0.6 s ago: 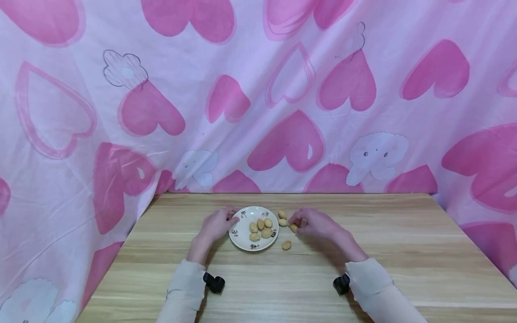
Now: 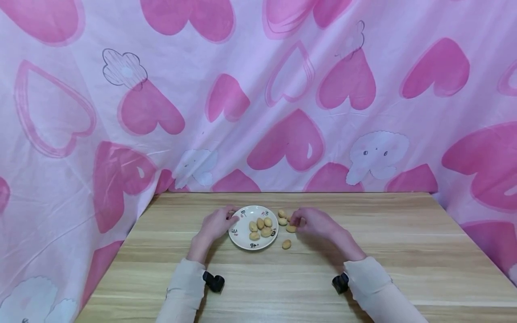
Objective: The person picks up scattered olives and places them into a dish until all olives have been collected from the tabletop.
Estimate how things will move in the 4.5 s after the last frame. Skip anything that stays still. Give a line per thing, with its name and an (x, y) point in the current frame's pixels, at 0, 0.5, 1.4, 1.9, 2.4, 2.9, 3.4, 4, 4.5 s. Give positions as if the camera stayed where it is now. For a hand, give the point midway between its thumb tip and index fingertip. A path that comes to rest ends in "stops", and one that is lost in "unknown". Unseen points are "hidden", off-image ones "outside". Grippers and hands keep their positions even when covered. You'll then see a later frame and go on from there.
tan olive: (291, 229) (289, 229) (275, 234) (261, 239) stops
right hand: (295, 229) (291, 230) (271, 234) (260, 241) (264, 239) (280, 229) (287, 222) (292, 221) (292, 221)

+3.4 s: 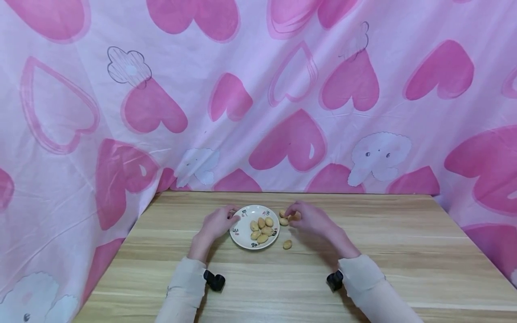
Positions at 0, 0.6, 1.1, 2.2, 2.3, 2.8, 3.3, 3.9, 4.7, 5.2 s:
tan olive: (296, 216) (292, 219) (292, 218) (272, 212) (270, 211) (263, 212) stops
right hand: (288, 222) (293, 221) (294, 221) (272, 214) (270, 214) (261, 214) (259, 215) (269, 210) (280, 211) (281, 214)

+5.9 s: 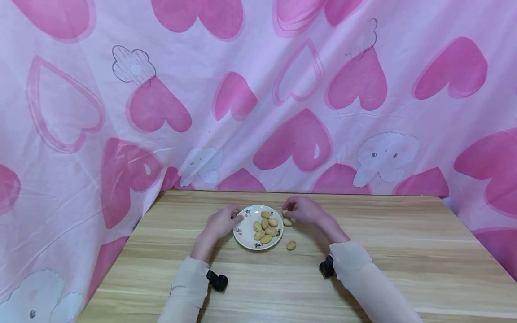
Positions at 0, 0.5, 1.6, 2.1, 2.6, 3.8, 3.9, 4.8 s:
tan olive: (286, 214) (284, 211) (269, 210) (262, 213) (256, 216) stops
right hand: (284, 213) (283, 211) (267, 211) (259, 213) (254, 217) (270, 214) (271, 214) (284, 218)

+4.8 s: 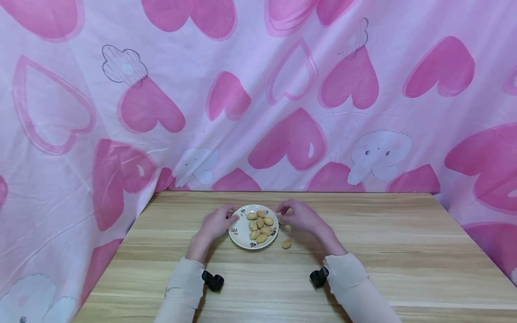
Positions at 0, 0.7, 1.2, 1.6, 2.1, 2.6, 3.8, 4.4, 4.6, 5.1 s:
tan olive: (282, 221) (283, 220) (276, 218) (264, 222) (252, 235) (249, 241) stops
right hand: (279, 217) (284, 223) (275, 221) (263, 225) (250, 239) (248, 245) (278, 239) (286, 247) stops

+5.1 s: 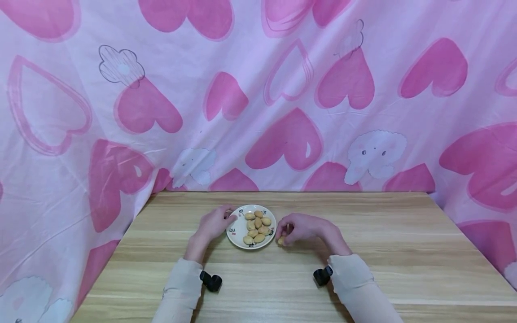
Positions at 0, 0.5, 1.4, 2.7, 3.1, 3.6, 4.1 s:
tan olive: (281, 241) (274, 236) (259, 229) (238, 229) stops
right hand: (282, 245) (275, 239) (259, 232) (238, 232) (238, 232) (244, 226) (267, 223)

